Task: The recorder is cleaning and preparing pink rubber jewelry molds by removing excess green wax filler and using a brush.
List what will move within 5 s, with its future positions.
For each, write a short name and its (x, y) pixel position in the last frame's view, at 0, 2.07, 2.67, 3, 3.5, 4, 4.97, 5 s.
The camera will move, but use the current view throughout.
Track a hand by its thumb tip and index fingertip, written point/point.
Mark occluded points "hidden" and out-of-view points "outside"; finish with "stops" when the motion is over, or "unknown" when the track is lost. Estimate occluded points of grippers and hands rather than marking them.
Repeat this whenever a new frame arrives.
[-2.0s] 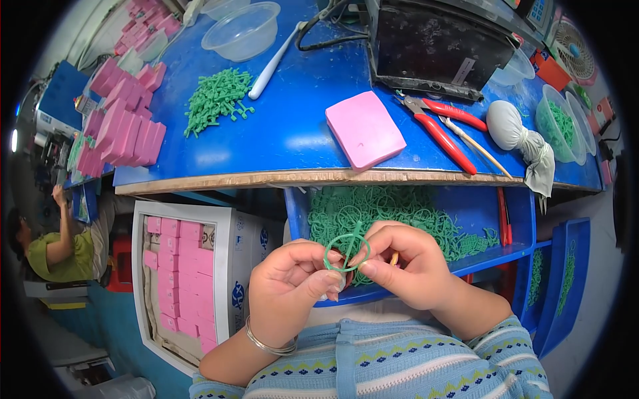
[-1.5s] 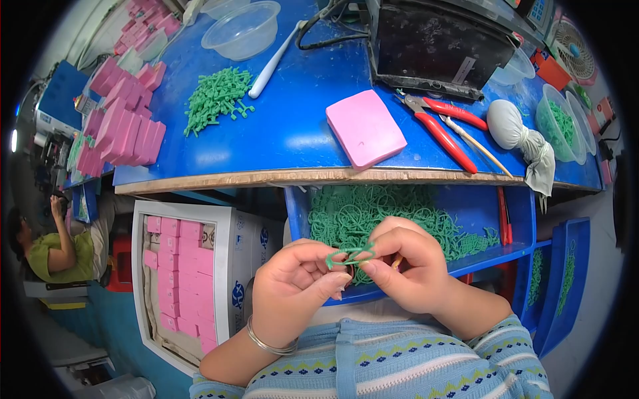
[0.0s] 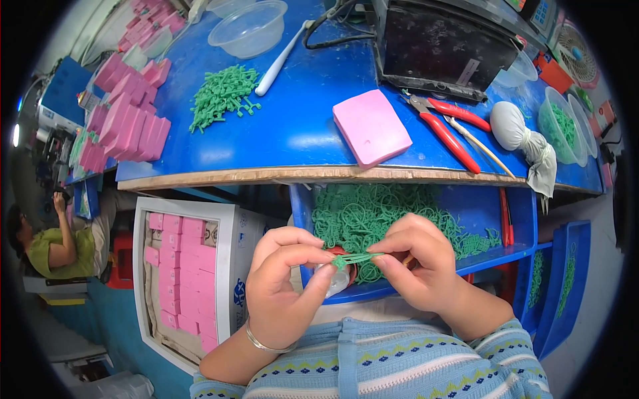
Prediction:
green wax ring piece: (354, 259) (354, 281) (366, 277) (299, 243) hidden hidden hidden hidden
yellow and pink horseshoe mold insert: (407, 260) hidden (417, 277) (400, 251) hidden hidden hidden hidden
left hand: (330, 268)/(325, 252) (361, 292)/(359, 267) (358, 289)/(362, 270) (292, 260)/(281, 239) (72, 244)/(75, 244) (74, 239)/(76, 240) (74, 249)/(73, 251) (74, 250)/(72, 252)

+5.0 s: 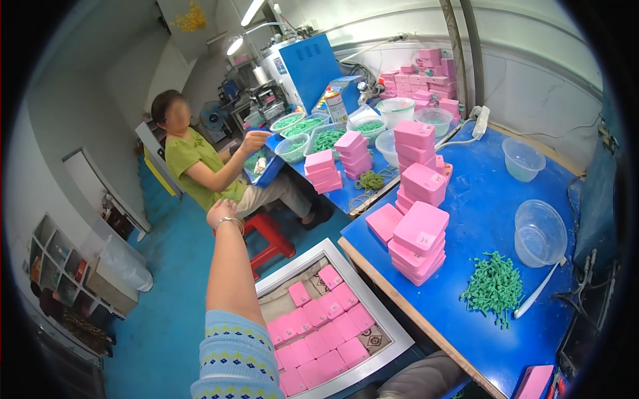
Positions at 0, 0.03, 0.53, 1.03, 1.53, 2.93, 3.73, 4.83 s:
left hand: (226, 200)/(221, 198) (224, 200)/(220, 198) (218, 199)/(215, 197) (218, 201)/(212, 201) (263, 287)/(243, 288) (275, 314)/(272, 319) stops

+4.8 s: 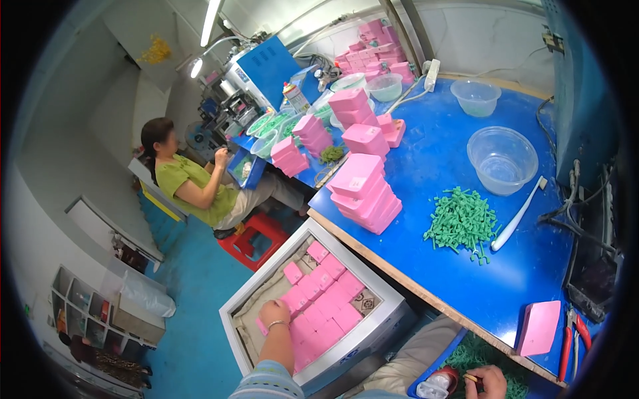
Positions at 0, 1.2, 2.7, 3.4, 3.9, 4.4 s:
right hand: (470, 379)/(472, 375) (464, 382)/(468, 376) (473, 378)/(476, 371) (465, 384)/(479, 372) (483, 374)/(488, 353) (479, 375)/(477, 368)

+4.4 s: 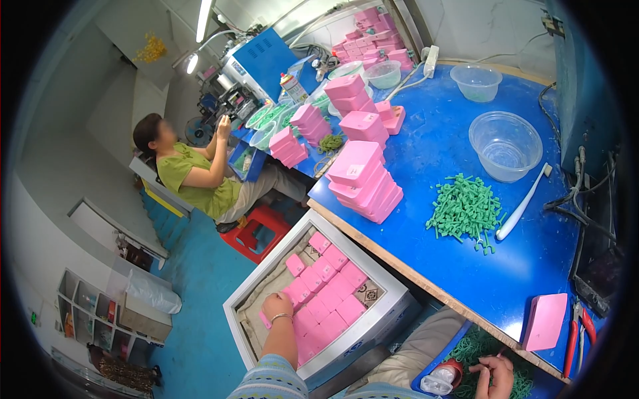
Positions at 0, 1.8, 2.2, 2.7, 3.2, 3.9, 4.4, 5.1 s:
pink rubber mold: (546, 321) (546, 321) (546, 321) (546, 321) (438, 380) outside outside outside
yellow and pink horseshoe mold insert: hidden (498, 358) (490, 359) (480, 366) (556, 317) (534, 309) (542, 305) (542, 305)
left hand: (280, 293)/(279, 298) (279, 294)/(278, 298) (278, 293)/(273, 293) (507, 356)/(535, 280) outside/(441, 337) (397, 374)/(454, 361) (409, 382)/(463, 349) (427, 359)/(461, 392)
right hand: (484, 368)/(483, 361) (478, 371)/(478, 363) (469, 373)/(467, 366) (447, 390)/(458, 380) (532, 349)/(540, 324) (537, 313)/(543, 304) outside outside

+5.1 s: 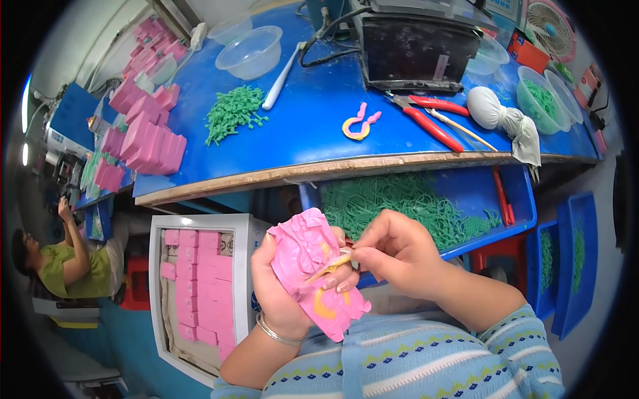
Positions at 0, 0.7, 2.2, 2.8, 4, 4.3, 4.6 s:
pink rubber mold: (316, 271) (279, 282) (293, 292) (291, 291) (250, 301) (274, 295) (280, 294)
white toothbrush: (283, 77) (283, 77) (283, 77) (283, 77) (252, 157) (384, 269) (380, 263)
thin red-orange craft tool: (500, 197) hidden (470, 180) (478, 189) stops
left hand: (264, 231)/(336, 238) (231, 249)/(295, 262) (247, 256)/(296, 255) (249, 256)/(290, 261) (218, 275)/(257, 276) (243, 266)/(275, 267) (246, 264)/(280, 264)
right hand: (358, 257)/(363, 249) (442, 172)/(448, 162) (486, 201)/(493, 188) (477, 206)/(478, 194) (358, 187)/(325, 160) (437, 278)/(415, 262) (432, 263)/(409, 254)

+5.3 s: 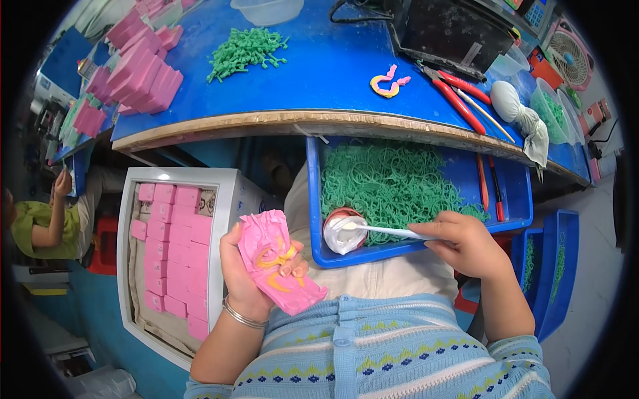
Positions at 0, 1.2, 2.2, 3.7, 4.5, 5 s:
pink rubber mold: (278, 261) (288, 264) (294, 262) (305, 271) (299, 271) (298, 269)
white toothbrush: (389, 230) (403, 234) (395, 245) (365, 268) (376, 252) (348, 268)
left hand: (236, 223)/(277, 226) (251, 225)/(300, 233) (260, 224)/(302, 226) (275, 222)/(320, 226) (264, 217)/(316, 224) (255, 210)/(314, 215)
right hand: (433, 245)/(417, 230) (446, 252)/(435, 233) (439, 255)/(424, 244) (432, 274)/(418, 265) (437, 263)/(420, 253) (421, 273)/(402, 267)

